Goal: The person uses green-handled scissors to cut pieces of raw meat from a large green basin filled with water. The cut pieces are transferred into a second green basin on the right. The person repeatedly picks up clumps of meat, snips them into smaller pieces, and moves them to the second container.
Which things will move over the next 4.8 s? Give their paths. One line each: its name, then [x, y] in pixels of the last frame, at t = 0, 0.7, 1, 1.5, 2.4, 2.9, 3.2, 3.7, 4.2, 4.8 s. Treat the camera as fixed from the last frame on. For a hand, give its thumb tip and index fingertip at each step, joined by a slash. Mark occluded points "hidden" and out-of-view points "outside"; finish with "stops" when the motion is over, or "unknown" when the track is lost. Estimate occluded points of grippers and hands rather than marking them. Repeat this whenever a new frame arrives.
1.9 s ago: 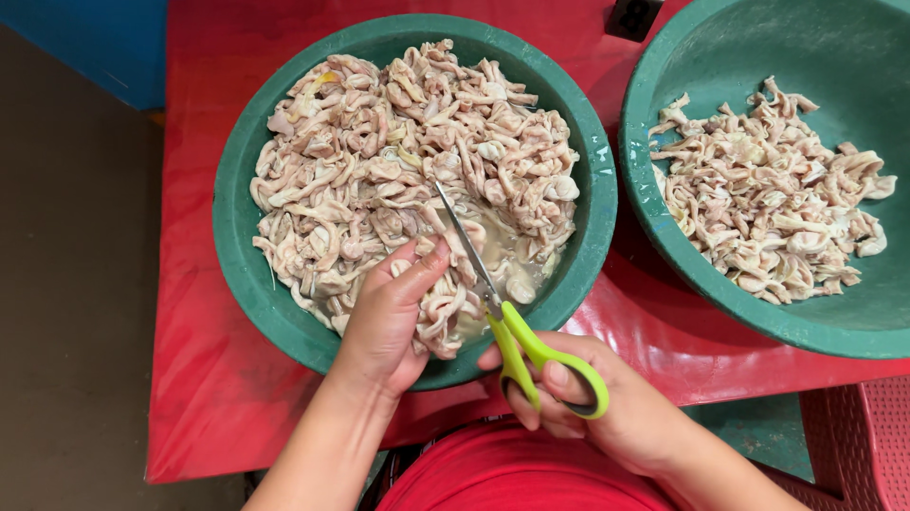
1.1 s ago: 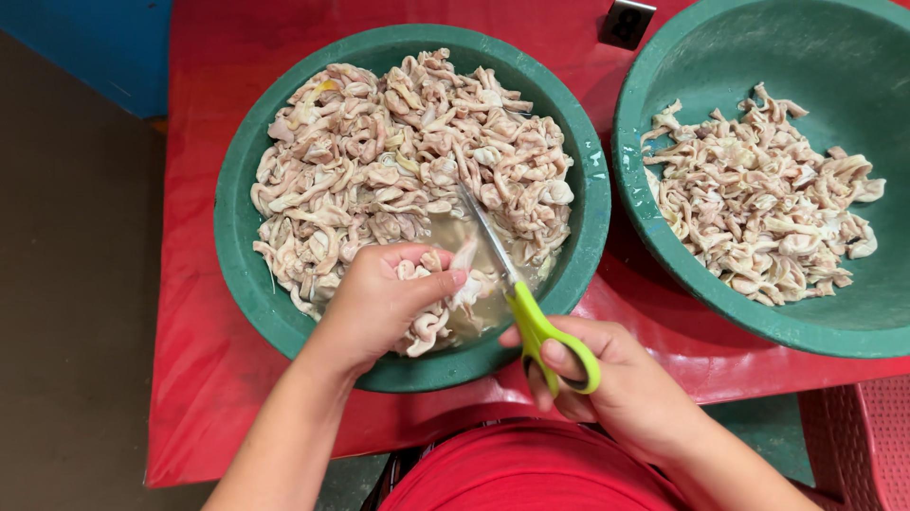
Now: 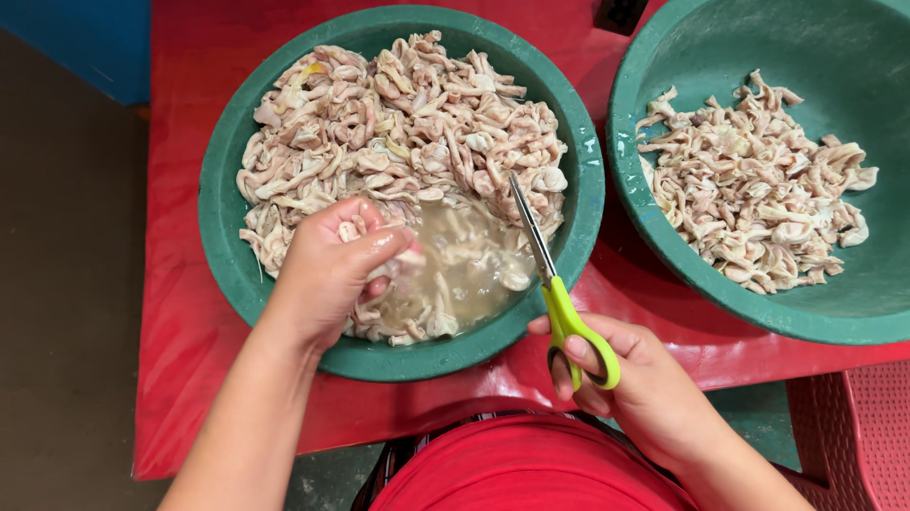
green-handled scissors: [556, 292] [556, 301] [563, 304] [664, 287] [685, 297] [543, 311] [531, 321] [527, 326] [528, 324] [509, 344]
clump of raw intestines: [381, 263] [421, 293] [415, 264] [531, 196] hidden hidden hidden hidden hidden hidden
small bunch of raw intestine strips: hidden hidden hidden hidden hidden hidden hidden hidden [427, 238] [414, 224]
left hand: [404, 232]/[384, 241] [447, 287]/[449, 292] [418, 246]/[428, 249] [549, 178]/[542, 180] [546, 153]/[550, 145] [446, 288]/[453, 275] [441, 273]/[448, 281] [476, 314]/[463, 309] [426, 243]/[433, 237] [396, 218]/[435, 210]
right hand: [571, 341]/[534, 331] [574, 352]/[539, 339] [589, 356]/[540, 340] [694, 335]/[624, 323] [683, 375]/[651, 324] [556, 379]/[530, 349] [551, 389]/[517, 364] [546, 393]/[515, 368] [546, 396]/[514, 369] [554, 415]/[494, 389]

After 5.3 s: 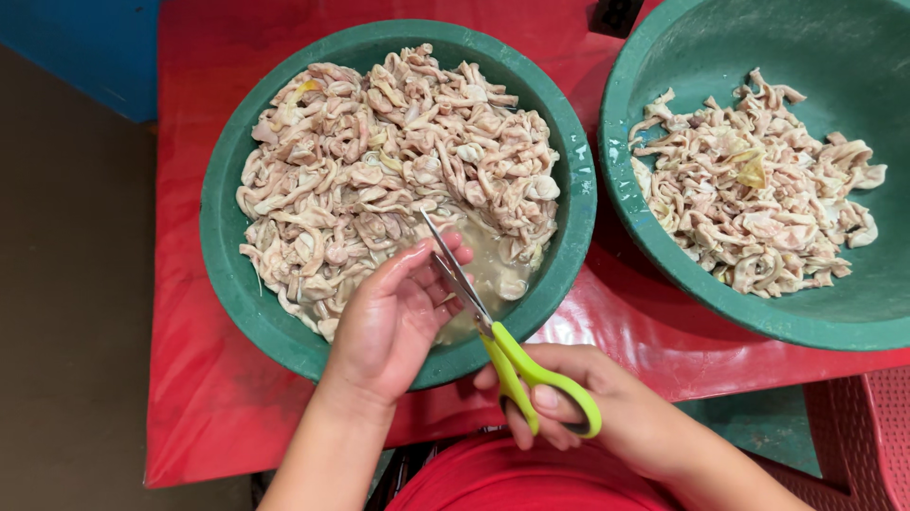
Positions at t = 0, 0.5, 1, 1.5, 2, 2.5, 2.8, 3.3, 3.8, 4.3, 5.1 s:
green-handled scissors: [495, 335] [496, 349] [488, 337] [483, 326] [485, 347] [492, 330] [478, 320] [464, 329] [486, 330] [507, 335] [506, 326]
small bunch of raw intestine strips: [439, 255] [416, 256] [429, 258] [421, 257] [411, 255] [425, 260] [417, 260] [416, 264] [430, 267] [428, 279] [429, 269]
left hand: [416, 248]/[450, 238] [401, 246]/[423, 223] [429, 251]/[460, 239] [402, 237]/[432, 245] [372, 229]/[392, 230] [389, 231]/[410, 228] [398, 251]/[415, 246] [383, 246]/[418, 242] [424, 255]/[436, 265] [427, 265]/[441, 278] [425, 257]/[435, 269]
right hand: [532, 400]/[483, 383] [544, 402]/[490, 400] [540, 389]/[475, 385] [538, 373]/[472, 380] [529, 414]/[474, 394] [563, 382]/[475, 378] [528, 379]/[471, 356] [479, 406]/[466, 367] [512, 394]/[492, 386] [536, 396]/[508, 397] [534, 378]/[496, 388]

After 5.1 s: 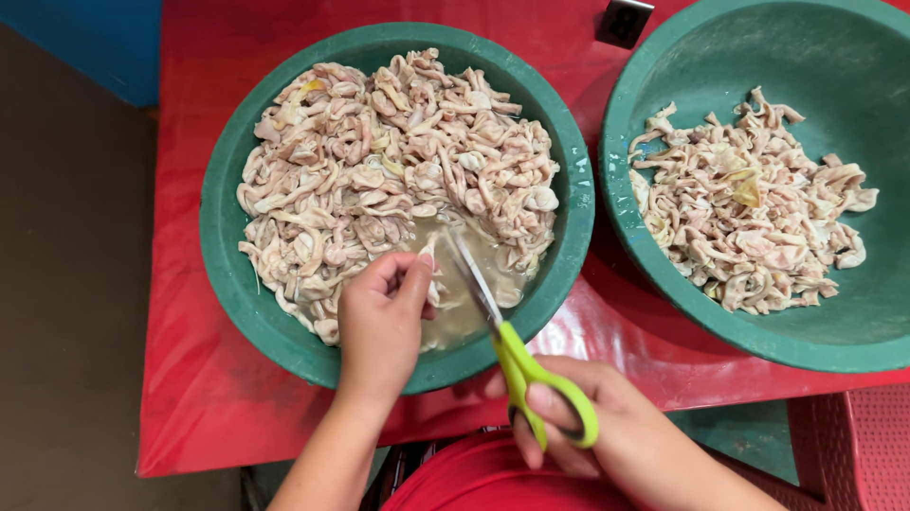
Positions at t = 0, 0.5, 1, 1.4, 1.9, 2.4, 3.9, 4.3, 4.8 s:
green-handled scissors: [505, 334] [492, 346] [497, 307] [539, 292] [533, 296] [526, 301] [482, 353] [491, 368] [492, 377]
small bunch of raw intestine strips: [429, 273] [424, 262] [447, 260] [429, 263] [409, 266] hidden [392, 221] [390, 222] [394, 235]
left hand: [426, 260]/[435, 272] [423, 257]/[433, 256] [451, 268]/[451, 267] [420, 263]/[415, 269] [399, 239]/[425, 245] [468, 296]/[482, 294] [402, 228]/[406, 214] [396, 235]/[393, 231] [404, 244]/[402, 239]
right hand: [532, 388]/[493, 395] [525, 399]/[481, 411] [518, 363]/[493, 368] [567, 346]/[536, 348] [553, 355]/[524, 348] [541, 355]/[506, 344] [510, 434]/[466, 405] [530, 447]/[487, 428] [528, 451]/[502, 443]

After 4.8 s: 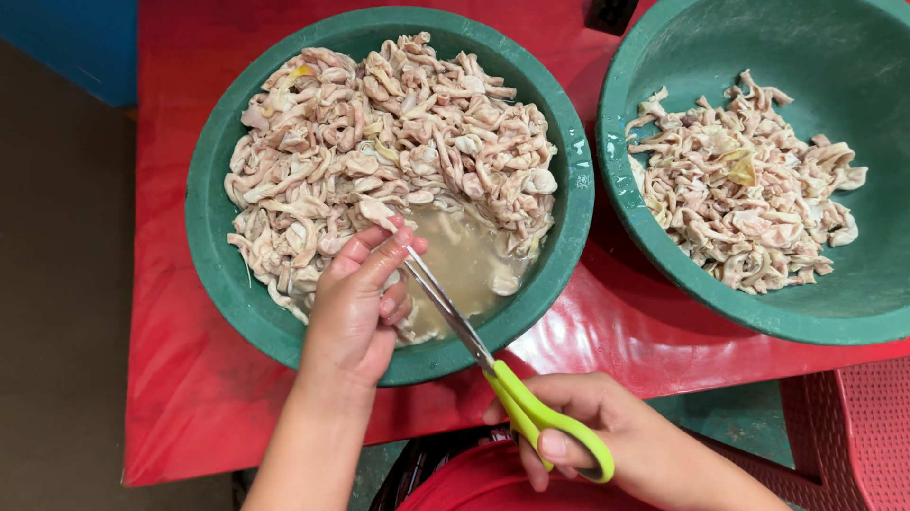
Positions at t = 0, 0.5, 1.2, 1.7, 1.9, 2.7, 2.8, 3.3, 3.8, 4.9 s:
green-handled scissors: [496, 372] [490, 322] [498, 340] [503, 332] [505, 323] [512, 318] [512, 320] [508, 319] [502, 330] [490, 322]
small bunch of raw intestine strips: [390, 230] [417, 234] [416, 243] [419, 242] [426, 234] [429, 239] [430, 243] [440, 251] [432, 256] [441, 261]
left hand: [400, 239]/[397, 234] [435, 262]/[429, 239] [379, 230]/[401, 233] [382, 216]/[392, 221] [384, 224]/[396, 217] [393, 228]/[397, 231] [408, 232]/[413, 244] [420, 240]/[429, 250] [401, 231]/[414, 234] [426, 255]/[436, 247]
right hand: [538, 447]/[508, 439] [532, 377]/[475, 366] [555, 399]/[483, 395] [580, 382]/[483, 390] [576, 373]/[485, 380] [599, 355]/[499, 382] [598, 349]/[501, 386] [587, 358]/[493, 377] [582, 377]/[491, 391] [540, 374]/[478, 371]

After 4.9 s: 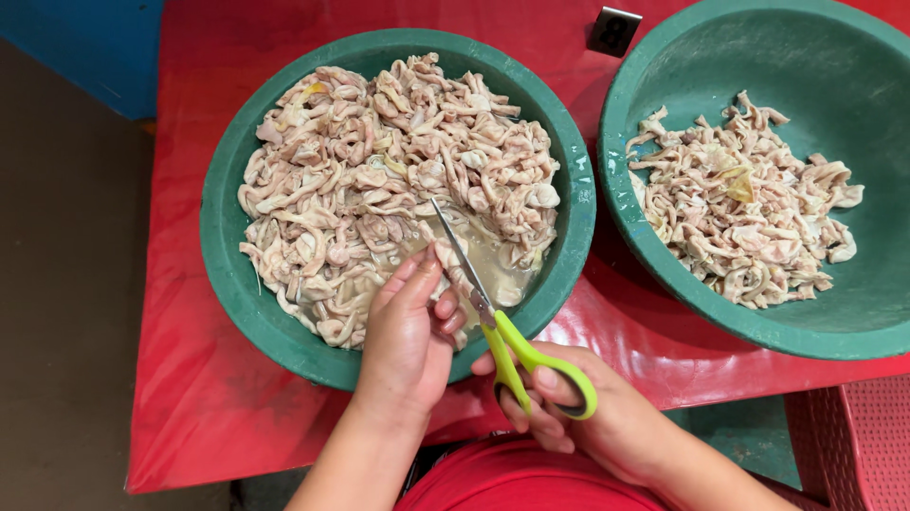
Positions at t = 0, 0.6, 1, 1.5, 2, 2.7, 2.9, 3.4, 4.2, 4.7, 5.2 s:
green-handled scissors: [493, 321] [493, 330] [503, 329] [500, 336] [482, 315] [494, 308] [508, 305] [537, 301] [526, 310] [516, 340] [510, 348]
small bunch of raw intestine strips: [446, 264] [425, 248] [435, 258] [432, 272] [432, 273] [444, 279] [426, 269] hidden hidden [407, 232] [410, 226]
left hand: [433, 257]/[443, 250] [409, 239]/[417, 243] [438, 250]/[444, 258] [426, 256]/[444, 256] [443, 271]/[450, 265] [456, 278]/[457, 266] [441, 268]/[445, 268] [490, 288]/[493, 285] [381, 245]/[361, 253] [404, 239]/[408, 236] [412, 244]/[412, 230]
right hand: [541, 370]/[481, 370] [519, 393]/[490, 380] [547, 374]/[498, 384] [541, 383]/[495, 392] [530, 347]/[466, 377] [535, 344]/[491, 367] [533, 350]/[505, 363] [552, 357]/[524, 353] [536, 369]/[511, 360] [552, 402]/[503, 389] [555, 408]/[508, 407]

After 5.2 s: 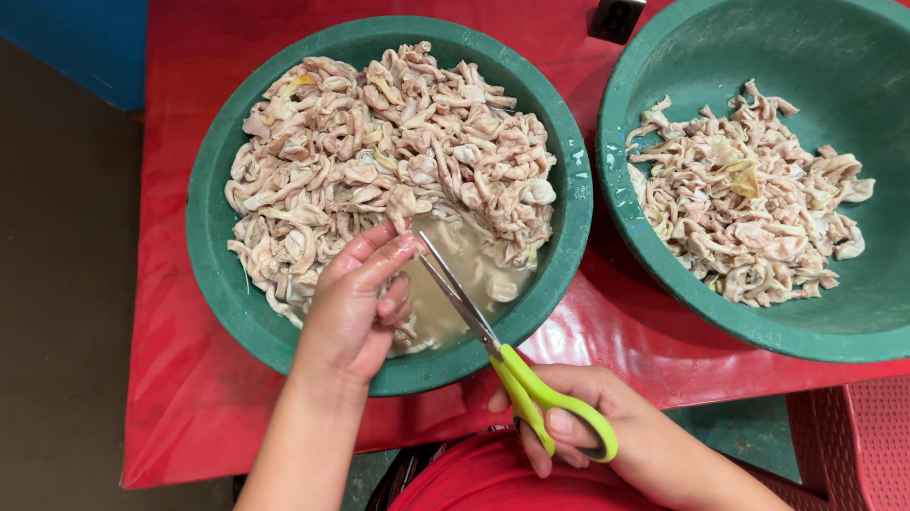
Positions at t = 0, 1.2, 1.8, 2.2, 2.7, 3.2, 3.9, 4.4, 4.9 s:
green-handled scissors: [502, 355] [500, 325] [477, 320] [484, 323] [532, 297] [546, 299] [522, 357] [513, 354] [500, 320]
small bunch of raw intestine strips: [401, 227] [432, 255] [425, 261] [414, 263] [400, 271] [403, 268] [408, 262] [416, 277] [434, 294]
left hand: [403, 246]/[404, 231] [408, 233]/[416, 235] [411, 247]/[432, 251] [429, 260]/[430, 257] [405, 236]/[404, 268] [438, 234]/[425, 251] [415, 224]/[443, 225] [420, 236]/[436, 238] [446, 263]/[457, 275]
right hand: [547, 419]/[500, 413] [576, 366]/[486, 384] [490, 386]/[472, 376] [505, 380]/[484, 385] [551, 355]/[524, 349] [566, 357]/[532, 347] [565, 439]/[528, 426] [552, 412]/[517, 418] [558, 351]/[489, 378]

